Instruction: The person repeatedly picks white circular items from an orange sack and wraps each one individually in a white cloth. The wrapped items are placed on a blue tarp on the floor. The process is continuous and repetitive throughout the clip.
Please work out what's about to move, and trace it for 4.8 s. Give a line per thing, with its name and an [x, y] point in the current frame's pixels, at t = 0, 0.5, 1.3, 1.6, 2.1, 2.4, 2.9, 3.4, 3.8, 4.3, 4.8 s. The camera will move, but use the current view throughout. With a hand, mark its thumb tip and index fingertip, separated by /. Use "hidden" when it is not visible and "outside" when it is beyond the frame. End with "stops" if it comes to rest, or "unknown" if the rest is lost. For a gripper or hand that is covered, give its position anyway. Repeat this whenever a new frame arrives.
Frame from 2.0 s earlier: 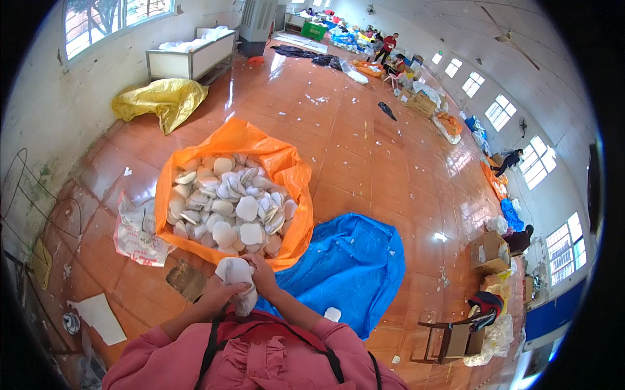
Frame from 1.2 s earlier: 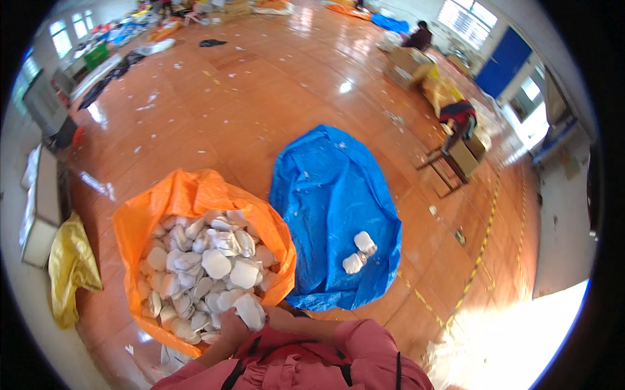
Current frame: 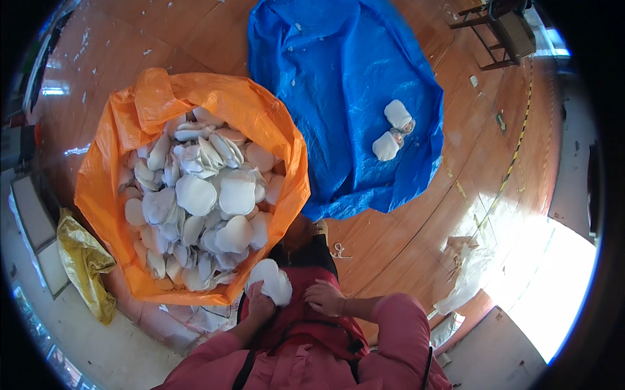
stack of white round fabric pads: [270, 282] [264, 250] [245, 239] [230, 251] [280, 304] [295, 300] [294, 305] [289, 297] [284, 291] [281, 287] [265, 267]
left hand: [277, 298]/[277, 287] [272, 264]/[266, 252] [253, 244]/[249, 238] [240, 253]/[231, 250] [280, 315]/[280, 292] [291, 309]/[296, 292] [289, 314]/[297, 300] [287, 307]/[289, 292] [285, 305]/[285, 289] [279, 299]/[277, 284] [263, 276]/[253, 263]
right hand: [312, 305]/[306, 301] [299, 270]/[296, 268] [288, 248]/[287, 246] [275, 233]/[274, 229] [246, 280]/[247, 279] [270, 290]/[267, 289] [293, 307]/[284, 294] [299, 306]/[285, 288] [294, 294]/[281, 284] [283, 284]/[277, 276] [277, 267]/[271, 248]

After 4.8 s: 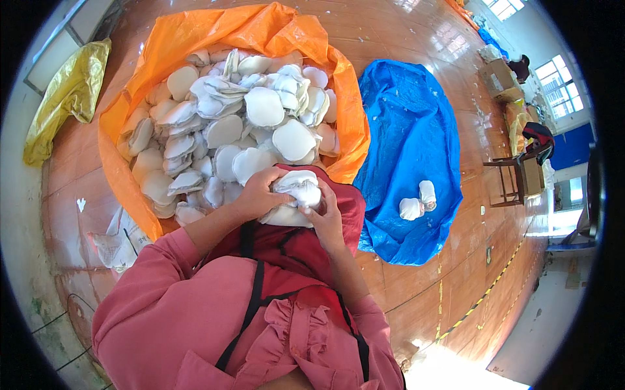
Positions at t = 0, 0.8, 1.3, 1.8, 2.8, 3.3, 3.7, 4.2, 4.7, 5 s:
stack of white round fabric pads: [295, 196] [283, 206] [285, 209] [278, 224] [277, 230] [273, 236] [270, 235] stops
left hand: [291, 199]/[291, 178] [284, 203]/[282, 185] [277, 209]/[277, 188] [263, 225]/[284, 204] [263, 224]/[285, 212] [261, 231]/[276, 224] [256, 234]/[265, 228] [255, 232]/[262, 227] [252, 236]/[260, 224] [258, 239]/[267, 222]
right hand: [301, 210]/[317, 182] [293, 210]/[294, 200] [307, 212]/[304, 200] [292, 225]/[291, 212] [286, 232]/[287, 211] [281, 242]/[279, 229] [276, 249]/[275, 230] [272, 250]/[272, 229] [275, 246]/[271, 228] [273, 235]/[274, 222]

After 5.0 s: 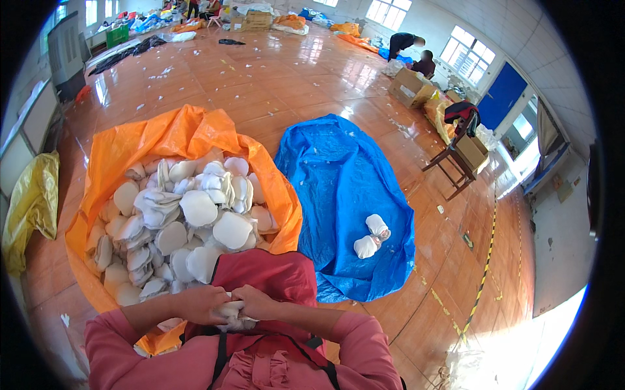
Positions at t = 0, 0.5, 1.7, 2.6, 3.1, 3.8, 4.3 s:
stack of white round fabric pads: [232, 314] [231, 312] [232, 312] [237, 282] [234, 278] [233, 277] [228, 275]
left hand: [223, 322]/[226, 306] [222, 325]/[223, 320] [219, 315]/[222, 309] [224, 284]/[228, 275] [224, 294]/[227, 283] [217, 290]/[224, 284] [212, 278]/[211, 276]
right hand: [237, 316]/[234, 305] [244, 323]/[236, 316] [243, 326]/[233, 303] [246, 288]/[244, 273] [250, 290]/[241, 280] [257, 288]/[252, 268] [244, 287]/[248, 273]

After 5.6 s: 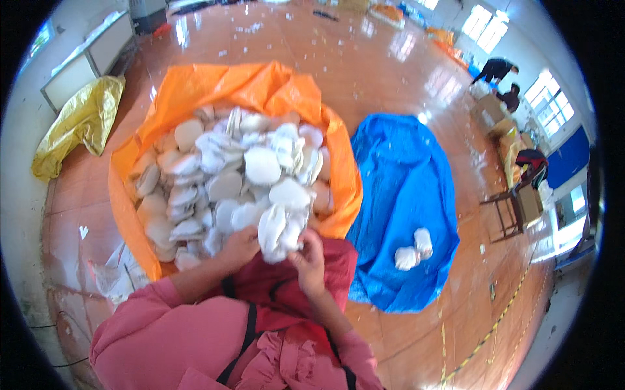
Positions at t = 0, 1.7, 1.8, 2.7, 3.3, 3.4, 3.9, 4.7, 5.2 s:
stack of white round fabric pads: [281, 232] [273, 247] [273, 248] [278, 269] [278, 272] [281, 270] [280, 271] [274, 261] [276, 264]
left hand: [265, 239]/[264, 232] [254, 244]/[259, 231] [255, 245]/[259, 230] [276, 265]/[277, 253] [277, 277]/[280, 263] [280, 275]/[283, 258] [278, 278]/[291, 266] [281, 269]/[278, 250] [272, 266]/[275, 244]
right hand: [287, 254]/[300, 233] [284, 256]/[298, 243] [285, 256]/[298, 243] [298, 255]/[296, 250] [299, 256]/[292, 246] [302, 255]/[295, 244] [295, 264]/[290, 253] [287, 273]/[291, 252] [282, 269]/[290, 255]

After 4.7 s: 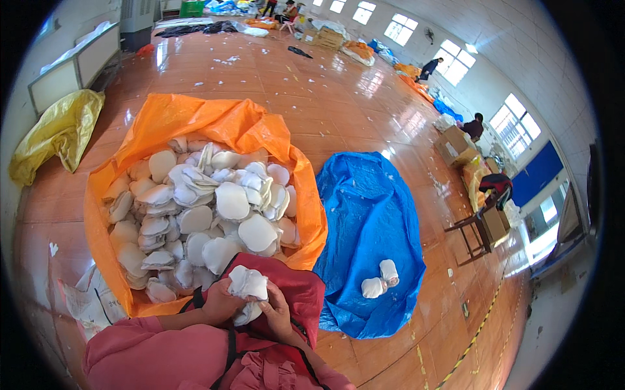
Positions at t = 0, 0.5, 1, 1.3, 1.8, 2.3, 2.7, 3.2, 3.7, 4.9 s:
stack of white round fabric pads: [247, 292] [249, 295] [245, 295] [253, 313] [251, 319] [253, 319] [252, 318] [254, 321] [252, 315] [243, 309]
left hand: [255, 299]/[250, 281] [246, 296]/[247, 276] [246, 299]/[248, 280] [248, 324]/[261, 303] [243, 328]/[256, 308] [242, 329]/[253, 310] [238, 323]/[249, 305] [239, 330]/[248, 311] [248, 317]/[252, 303] [245, 310]/[245, 293]
right hand: [259, 303]/[263, 283] [255, 299]/[262, 287] [268, 294]/[264, 286] [266, 284]/[252, 283] [259, 294]/[248, 300] [268, 310]/[253, 304] [273, 311]/[267, 294] [268, 312]/[260, 303] [266, 323]/[262, 297] [246, 312]/[254, 289]

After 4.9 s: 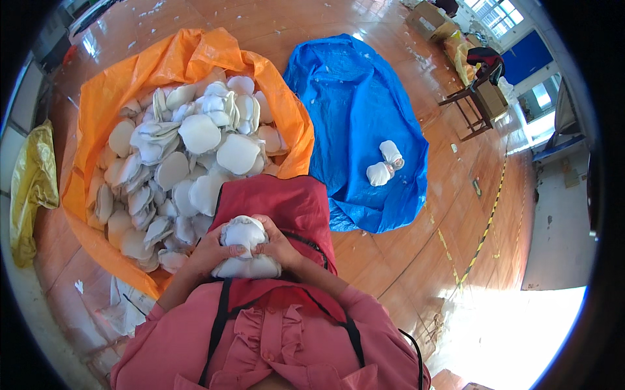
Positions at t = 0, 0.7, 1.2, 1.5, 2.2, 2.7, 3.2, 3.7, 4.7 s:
stack of white round fabric pads: [245, 247] [245, 250] [249, 253] [249, 255] [252, 259] [247, 260] [249, 263] [251, 266] [254, 266]
left hand: [245, 249]/[241, 229] [246, 245]/[241, 230] [250, 258]/[242, 234] [246, 255]/[243, 235] [244, 259]/[242, 254] [235, 258]/[234, 239] [233, 267]/[236, 250] [233, 278]/[240, 265] [234, 273]/[245, 258]
right hand: [249, 248]/[249, 220] [253, 247]/[251, 227] [249, 244]/[251, 227] [247, 247]/[249, 229] [260, 254]/[258, 247] [247, 256]/[242, 240] [246, 251]/[247, 244] [261, 275]/[253, 261] [264, 269]/[252, 253]

